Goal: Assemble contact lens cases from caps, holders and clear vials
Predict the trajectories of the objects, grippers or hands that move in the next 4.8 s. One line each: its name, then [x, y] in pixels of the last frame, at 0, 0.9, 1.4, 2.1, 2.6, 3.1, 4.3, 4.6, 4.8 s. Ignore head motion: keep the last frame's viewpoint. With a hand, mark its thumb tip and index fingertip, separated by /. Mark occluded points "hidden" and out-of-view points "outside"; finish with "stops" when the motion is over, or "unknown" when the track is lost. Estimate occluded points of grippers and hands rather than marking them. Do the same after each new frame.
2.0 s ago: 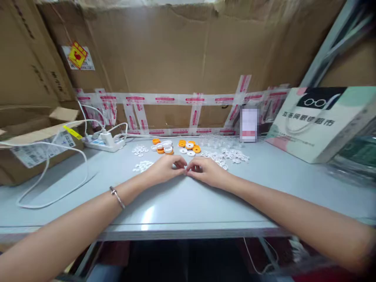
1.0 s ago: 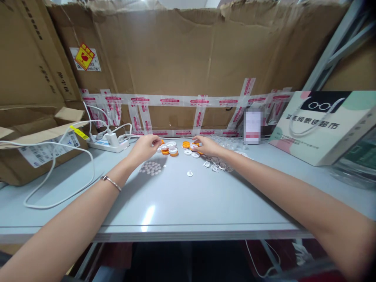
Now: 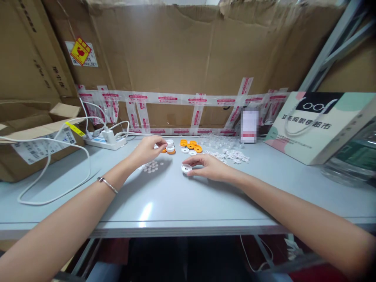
left hand: [167, 145]/[167, 147] [178, 168]/[179, 167] [182, 169]/[182, 166] [143, 151]/[143, 151] [121, 157]/[124, 158] [129, 155]/[128, 157] [135, 148]/[133, 151] [173, 157]/[174, 160] [180, 160]/[180, 162]
right hand: [187, 174]/[182, 165] [184, 174]/[181, 166] [183, 172]/[182, 165] [182, 169]/[181, 163] [182, 168]/[181, 163] [184, 168]/[181, 163] [185, 168]/[181, 163] [181, 169]/[180, 163] [180, 169]/[180, 163]

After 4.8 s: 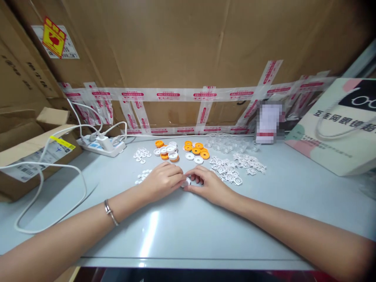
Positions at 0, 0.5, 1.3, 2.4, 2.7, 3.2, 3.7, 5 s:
left hand: [184, 180]/[184, 180] [184, 182]/[186, 182] [179, 184]/[185, 182] [179, 180]/[185, 179] [179, 180]/[185, 180] [178, 180]/[186, 179] [176, 183]/[185, 181] unknown
right hand: [185, 188]/[184, 179] [186, 188]/[185, 178] [188, 185]/[185, 176] stops

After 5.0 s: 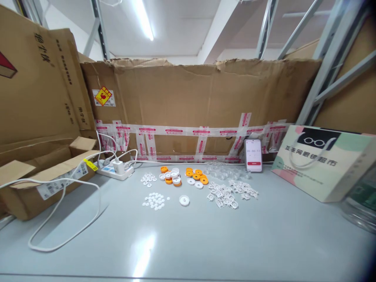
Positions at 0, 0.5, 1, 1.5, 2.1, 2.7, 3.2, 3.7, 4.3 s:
tiny white round plug: [168, 198] [168, 198] hidden hidden [172, 203] [172, 201] [185, 204] hidden hidden

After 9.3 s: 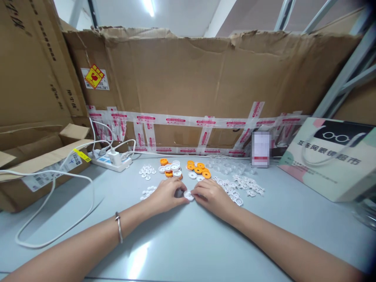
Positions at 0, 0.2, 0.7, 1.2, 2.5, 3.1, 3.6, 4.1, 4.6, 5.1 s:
orange round cap: [164, 161] [164, 161] [164, 161] [164, 161] [164, 161] [164, 161] [164, 162] [164, 156] [189, 183] [189, 186]
left hand: [190, 200]/[187, 193] [191, 202]/[188, 192] [192, 203]/[189, 193] [191, 203]/[189, 193] [189, 204]/[189, 195] [190, 204]/[189, 192] [160, 162]/[163, 159] [164, 160]/[165, 156] [188, 180]/[186, 186] [188, 181]/[187, 184]
right hand: [194, 194]/[192, 196] [194, 195]/[192, 196] [194, 197]/[191, 198] [195, 197]/[191, 199] [199, 169]/[197, 170] [180, 168]/[177, 168] [181, 168]/[176, 165] [193, 167]/[187, 167] [193, 184]/[189, 181] [191, 184]/[188, 180]

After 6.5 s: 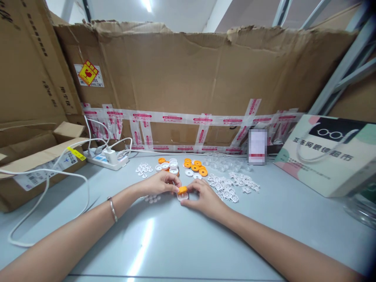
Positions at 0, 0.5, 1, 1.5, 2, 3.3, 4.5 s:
white round cap: [183, 197] [182, 197] [184, 198] [184, 199] hidden hidden [188, 193]
left hand: [181, 192]/[181, 191] [181, 193]/[182, 193] [181, 194]/[184, 198] [179, 195]/[184, 201] [180, 196]/[183, 203] [182, 201]/[188, 193] [186, 196]/[190, 180]
right hand: [182, 203]/[183, 193] [181, 203]/[184, 196] [181, 203]/[184, 194] [181, 203]/[184, 195] [185, 203]/[185, 197] [185, 204]/[183, 195] [192, 187]/[182, 184]

